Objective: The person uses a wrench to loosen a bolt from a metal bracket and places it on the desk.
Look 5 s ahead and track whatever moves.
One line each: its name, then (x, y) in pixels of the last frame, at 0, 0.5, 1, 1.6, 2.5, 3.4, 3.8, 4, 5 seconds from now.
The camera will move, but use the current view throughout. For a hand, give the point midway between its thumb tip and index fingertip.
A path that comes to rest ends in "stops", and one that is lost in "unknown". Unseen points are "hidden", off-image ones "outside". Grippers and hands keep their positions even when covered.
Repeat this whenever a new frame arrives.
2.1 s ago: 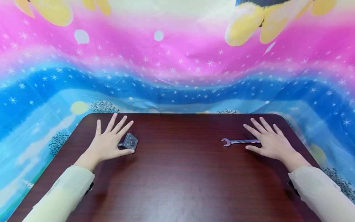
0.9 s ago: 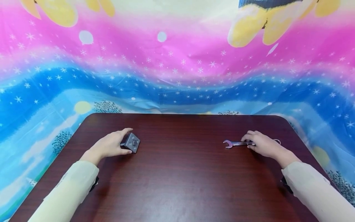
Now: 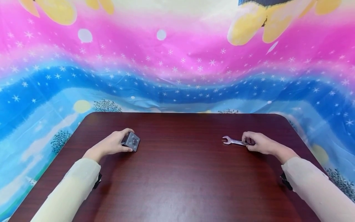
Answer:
square metal bracket with bolt: (131, 142) (134, 143) (136, 144) (146, 145) (163, 147) (175, 138) (176, 132) (176, 131) (177, 128)
silver combination wrench: (248, 144) (248, 145) (248, 144) (247, 143) (230, 146) (208, 148) (205, 146) (204, 146) (201, 145)
left hand: (134, 141) (136, 144) (139, 144) (149, 145) (165, 148) (177, 140) (178, 134) (179, 132) (181, 129)
right hand: (248, 146) (247, 145) (246, 144) (246, 144) (228, 147) (208, 149) (204, 147) (203, 147) (199, 145)

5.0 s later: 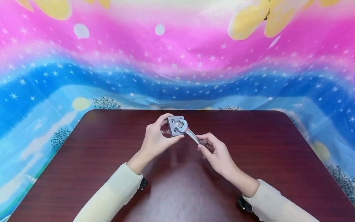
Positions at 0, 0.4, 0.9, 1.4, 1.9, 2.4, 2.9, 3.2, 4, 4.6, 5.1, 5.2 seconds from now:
square metal bracket with bolt: (176, 126) (178, 124) (177, 125) (178, 128) (183, 146) (185, 159) (181, 138) (178, 128) (176, 120) stops
silver combination wrench: (200, 142) (201, 141) (201, 141) (204, 144) (210, 147) (211, 149) (215, 142) (213, 141) (204, 142) (202, 144) (199, 147) (199, 146)
left hand: (180, 127) (182, 125) (181, 126) (180, 130) (185, 149) (189, 160) (183, 140) (180, 130) (179, 120) stops
right hand: (199, 142) (201, 140) (200, 140) (204, 146) (211, 148) (213, 149) (220, 144) (217, 144) (206, 145) (203, 147) (200, 150) (199, 150)

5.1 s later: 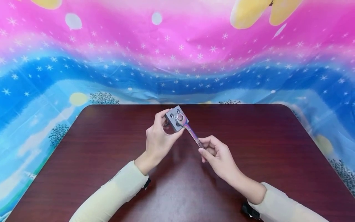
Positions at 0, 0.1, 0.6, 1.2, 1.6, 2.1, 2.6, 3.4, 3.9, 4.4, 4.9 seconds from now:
square metal bracket with bolt: (176, 118) (176, 118) (178, 126) (182, 148) (181, 150) (180, 127) (178, 122) (182, 133) (186, 150) (186, 161) (180, 137)
silver combination wrench: (199, 143) (199, 143) (204, 141) (211, 143) (217, 140) (211, 141) (209, 145) (209, 147) (213, 144) (212, 146) (215, 138)
left hand: (178, 119) (178, 119) (180, 128) (185, 150) (184, 152) (182, 129) (181, 124) (184, 135) (189, 153) (188, 163) (182, 140)
right hand: (200, 146) (200, 146) (207, 144) (213, 145) (219, 142) (215, 142) (211, 146) (211, 147) (216, 144) (216, 145) (220, 139)

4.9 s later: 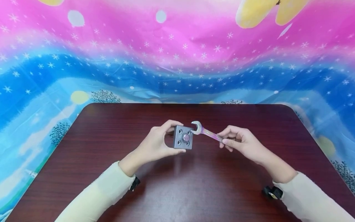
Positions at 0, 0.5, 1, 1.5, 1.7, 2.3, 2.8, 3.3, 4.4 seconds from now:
square metal bracket with bolt: (183, 138) (180, 124) (182, 124) (184, 130) (185, 133) (186, 154) (185, 153) (180, 131) (178, 127)
silver combination wrench: (219, 138) (212, 143) (209, 147) (209, 144) (210, 143) (213, 146) (220, 144) (217, 140) (209, 145)
left hand: (185, 140) (182, 126) (184, 126) (186, 132) (186, 135) (189, 157) (188, 155) (182, 133) (181, 129)
right hand: (223, 139) (213, 142) (211, 146) (212, 145) (213, 144) (216, 147) (221, 146) (217, 142) (208, 147)

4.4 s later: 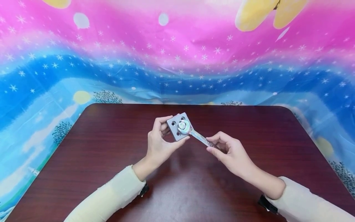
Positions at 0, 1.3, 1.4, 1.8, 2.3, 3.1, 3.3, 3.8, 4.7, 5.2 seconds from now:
square metal bracket with bolt: (179, 126) (188, 166) (188, 165) (184, 155) (177, 131) (177, 126) (179, 130) (184, 143) (190, 160) (187, 152)
silver combination wrench: (209, 144) (210, 141) (210, 140) (215, 135) (215, 136) (206, 140) (208, 140) (212, 137) (214, 141) (220, 133)
left hand: (182, 128) (190, 168) (189, 167) (186, 157) (179, 134) (180, 128) (180, 133) (186, 145) (192, 162) (189, 154)
right hand: (209, 146) (210, 146) (210, 145) (215, 139) (213, 137) (205, 142) (206, 142) (211, 139) (213, 145) (219, 137)

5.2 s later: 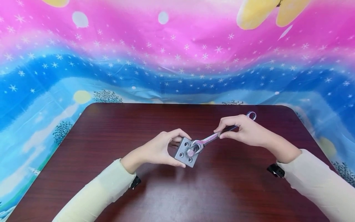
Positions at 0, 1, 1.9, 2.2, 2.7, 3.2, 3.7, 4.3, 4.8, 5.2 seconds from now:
square metal bracket with bolt: (187, 152) (176, 119) (173, 119) (175, 120) (180, 132) (186, 154) (188, 164) (182, 141) (174, 124) (170, 117)
silver combination wrench: (221, 133) (212, 132) (206, 136) (204, 137) (211, 132) (212, 135) (213, 135) (220, 132) (213, 132) (205, 132)
left hand: (189, 155) (178, 120) (175, 121) (176, 122) (182, 133) (188, 156) (190, 166) (185, 143) (176, 126) (172, 118)
right hand: (220, 137) (212, 133) (206, 137) (203, 138) (210, 134) (212, 138) (213, 138) (218, 133) (211, 133) (204, 133)

